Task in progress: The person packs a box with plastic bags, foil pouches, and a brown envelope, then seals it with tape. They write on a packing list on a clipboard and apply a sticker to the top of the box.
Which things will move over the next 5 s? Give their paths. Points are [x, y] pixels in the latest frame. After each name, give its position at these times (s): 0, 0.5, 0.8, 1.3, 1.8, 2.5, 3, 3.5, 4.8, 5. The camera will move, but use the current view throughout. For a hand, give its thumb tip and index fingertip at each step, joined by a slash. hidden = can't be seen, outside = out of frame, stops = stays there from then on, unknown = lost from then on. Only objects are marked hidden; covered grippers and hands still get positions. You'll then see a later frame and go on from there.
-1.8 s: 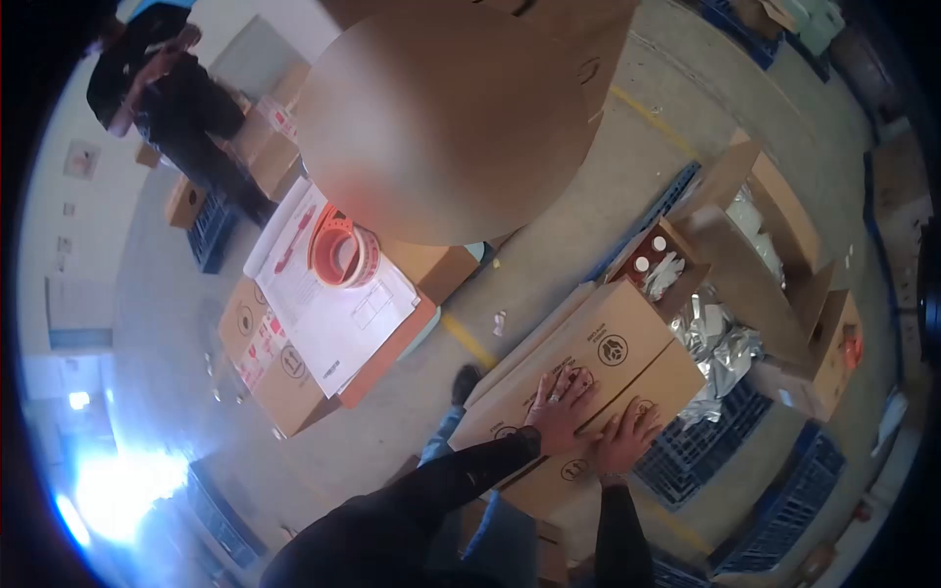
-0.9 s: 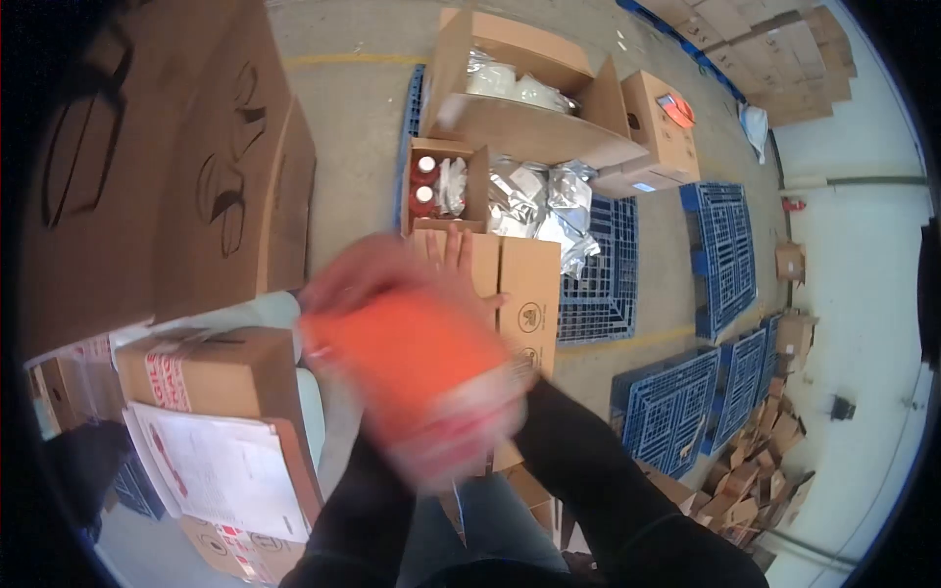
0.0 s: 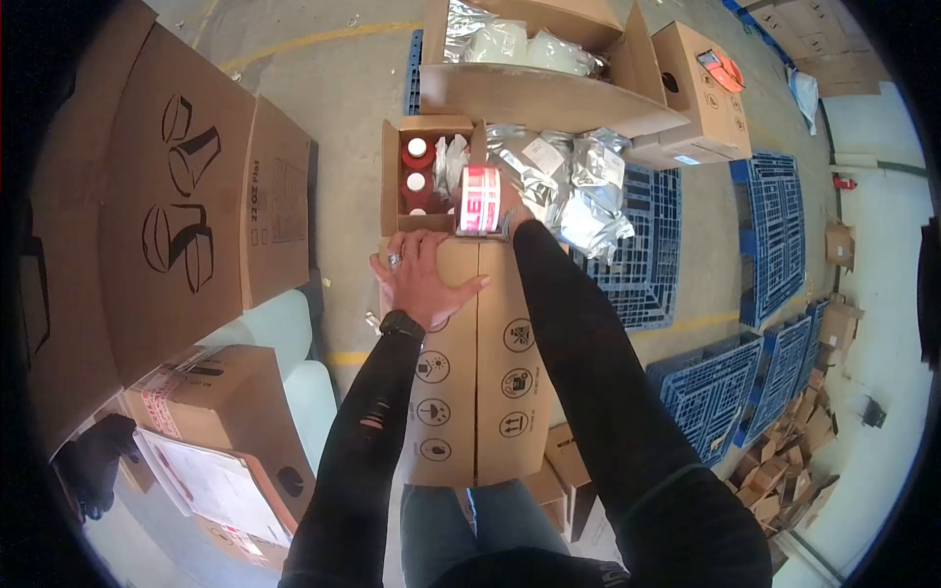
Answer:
orange tape dispenser with fragile tape: [479, 200] [482, 275] [459, 512] [451, 485] [524, 199] [494, 332] [461, 482] [477, 504] [220, 544] [220, 544]
left hand: [481, 282]/[441, 239] [436, 340]/[421, 304] [499, 388]/[501, 349] [504, 387]/[508, 347] [449, 270]/[426, 236] [447, 274]/[428, 237] [484, 353]/[488, 314] [477, 538]/[464, 510] [245, 567]/[218, 566] [240, 540]/[213, 531]
right hand: [454, 190]/[464, 186] [485, 264]/[484, 256] [472, 495]/[463, 485] [469, 488]/[466, 477] [491, 228]/[486, 212] [495, 319]/[492, 305] [476, 478]/[477, 468] [472, 516]/[475, 506] [161, 484]/[156, 476] [167, 475]/[164, 464]

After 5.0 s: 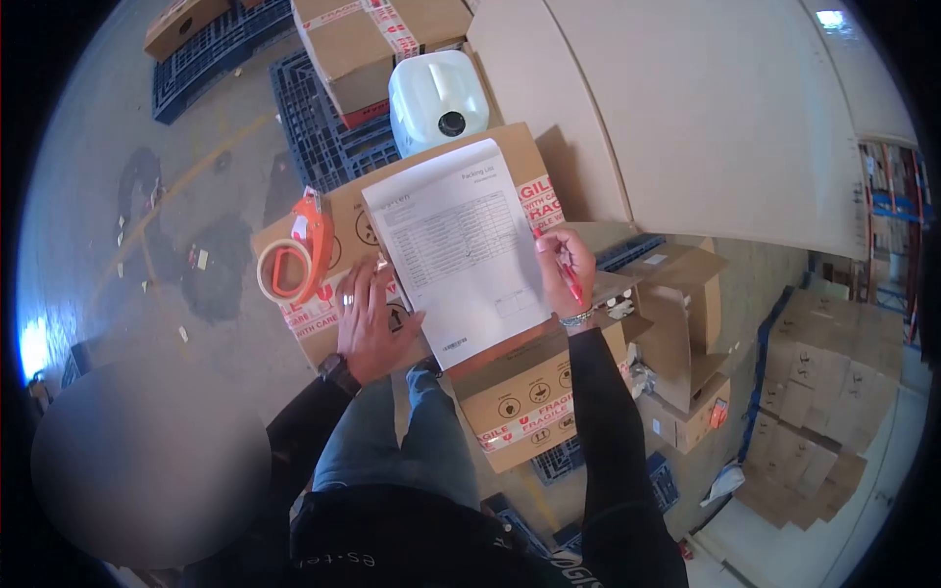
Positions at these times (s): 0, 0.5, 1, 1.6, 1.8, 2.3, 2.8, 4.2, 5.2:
clipboard with packing list: [459, 257] [459, 257] [459, 257] [459, 257] [459, 257] [467, 280] [557, 318] [576, 584] outside
red pen: [562, 266] [551, 281] [598, 315] [687, 386] [615, 334] [586, 322] hidden outside hidden
left hand: [413, 315]/[388, 269] [413, 296]/[395, 257] [413, 295]/[398, 255] [412, 296]/[397, 256] [412, 295]/[395, 255] [421, 306]/[396, 261] unknown
right hand: [538, 245]/[543, 239] [529, 259]/[530, 253] [729, 480]/[774, 402] [718, 389]/[716, 345] [615, 296]/[608, 287] [544, 307]/[540, 316] [623, 434]/[617, 425] outside unknown

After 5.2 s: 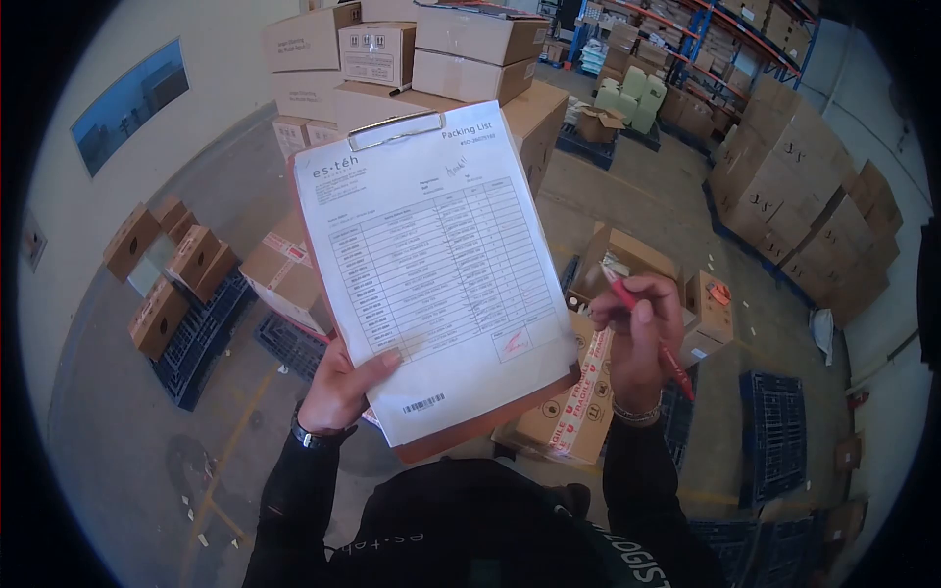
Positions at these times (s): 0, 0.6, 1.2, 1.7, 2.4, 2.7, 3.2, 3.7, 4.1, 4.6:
red pen: [650, 332] [609, 331] [599, 319] [645, 332] [627, 323] [633, 324] [635, 323] [624, 319] [617, 317] [625, 331]
left hand: [393, 358]/[399, 315] [389, 380]/[396, 334] [375, 389]/[370, 327] [391, 386]/[392, 338] [392, 387]/[392, 337] [395, 392]/[395, 341] [393, 390]/[393, 340] [386, 390]/[386, 339] unknown
right hand: [650, 296]/[615, 285] [577, 294]/[558, 303] [552, 272]/[562, 299] [657, 324]/[621, 296] [608, 293]/[576, 287] [616, 293]/[585, 295] [613, 292]/[581, 293] [598, 287]/[565, 290] [592, 283]/[562, 280] [582, 292]/[581, 309]

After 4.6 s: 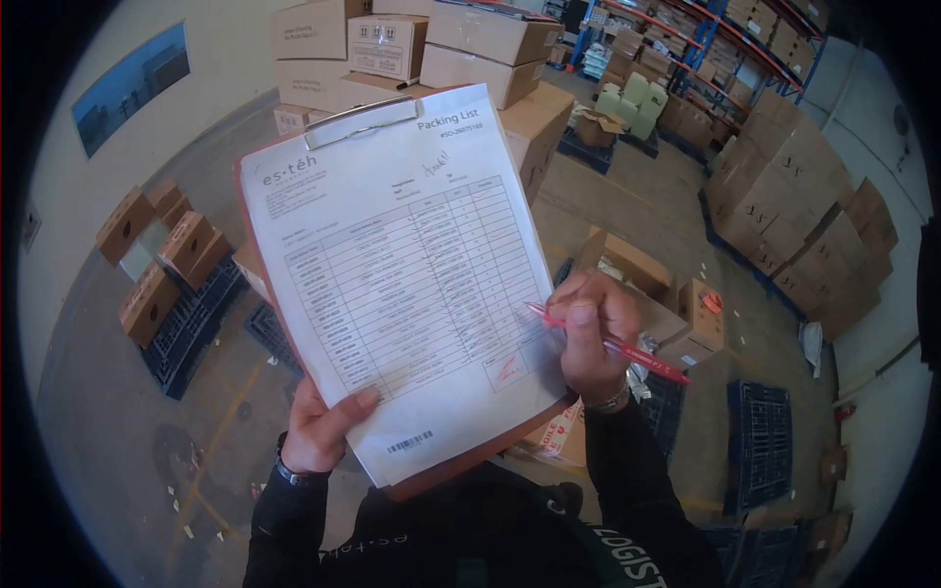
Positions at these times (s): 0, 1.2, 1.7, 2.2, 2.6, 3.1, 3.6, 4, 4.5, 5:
clipboard with packing list: [401, 287] [454, 325] [442, 328] [429, 323] stops
red pen: [609, 344] hidden hidden [444, 336] stops
red and white attention sticker: hidden hidden hidden hidden hidden hidden [570, 503] [567, 450] [573, 453] [590, 448]
left hand: [367, 400]/[372, 346] [434, 366]/[443, 347] [407, 441]/[404, 424] [367, 478]/[365, 455] [467, 439]/[482, 421] [523, 491]/[540, 500] [547, 487]/[562, 479] [589, 421]/[591, 426] [581, 445]/[585, 434] [570, 442]/[588, 437]
right hand: [566, 301]/[564, 318] [544, 335]/[530, 343] [490, 320]/[492, 325] [431, 319]/[434, 310] [587, 463]/[590, 464] [540, 521]/[542, 523] [580, 518]/[579, 518] [577, 485]/[582, 470] [602, 445]/[611, 433] [601, 448]/[615, 445]

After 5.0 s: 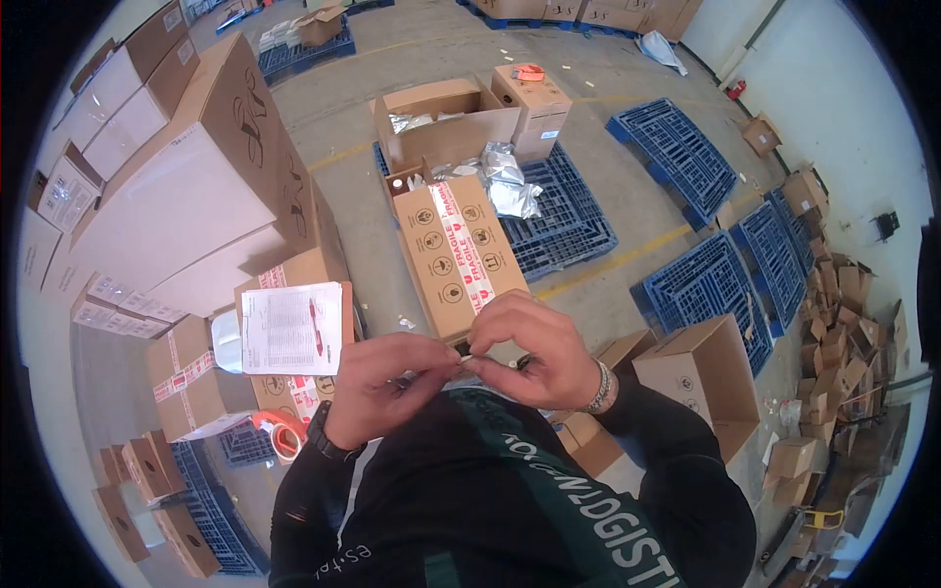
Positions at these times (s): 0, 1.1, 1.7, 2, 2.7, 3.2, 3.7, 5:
red and white attention sticker: [465, 367] hidden hidden hidden [483, 247] [474, 235] [461, 242] [463, 241]
pale yellow sticker backing paper: hidden [447, 380] [432, 375] [436, 377] [473, 302] [450, 315] hidden [438, 259]
left hand: [445, 372]/[453, 356] [440, 416]/[462, 403] [432, 420]/[456, 407] [431, 420]/[450, 397] [466, 276]/[464, 268] [436, 299]/[429, 297] [479, 281]/[469, 265] [421, 257]/[423, 260]
right hand: [475, 360]/[484, 347] [486, 407]/[517, 403] [484, 409]/[506, 404] [478, 402]/[502, 399] [507, 271]/[498, 255] [476, 231]/[475, 227] [466, 239]/[463, 231] [431, 214]/[427, 199]

